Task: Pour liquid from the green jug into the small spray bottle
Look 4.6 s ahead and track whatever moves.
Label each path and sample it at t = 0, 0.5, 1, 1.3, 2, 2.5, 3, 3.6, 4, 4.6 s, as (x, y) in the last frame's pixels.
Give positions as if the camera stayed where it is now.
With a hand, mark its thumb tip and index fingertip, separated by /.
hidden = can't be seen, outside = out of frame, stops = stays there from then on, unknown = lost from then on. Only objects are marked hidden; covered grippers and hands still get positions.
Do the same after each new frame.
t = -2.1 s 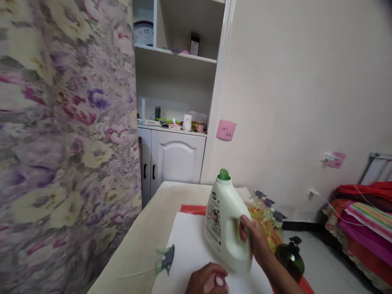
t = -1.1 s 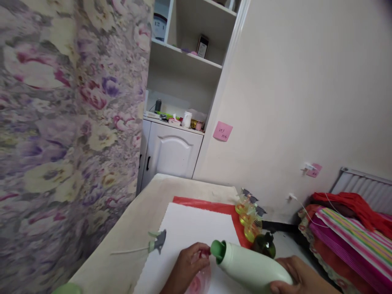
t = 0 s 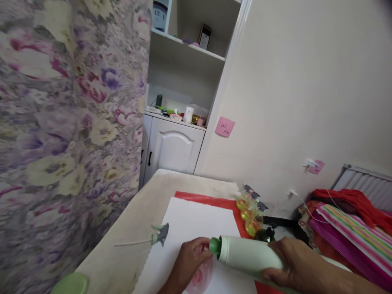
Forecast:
right hand: (269, 272)/(272, 269) (268, 270)/(271, 266) (268, 270)/(268, 261) (266, 271)/(268, 261) (269, 271)/(271, 262) (268, 270)/(270, 263) (267, 271)/(270, 264) (269, 269)/(273, 263) stops

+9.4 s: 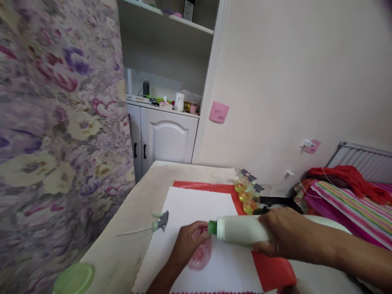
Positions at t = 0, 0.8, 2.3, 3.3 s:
pale green detergent jug: (269, 236) (270, 236) (269, 236) (266, 252)
right hand: (259, 245)/(266, 238) (260, 244)/(265, 237) (257, 245)/(264, 238) (261, 254)/(266, 254)

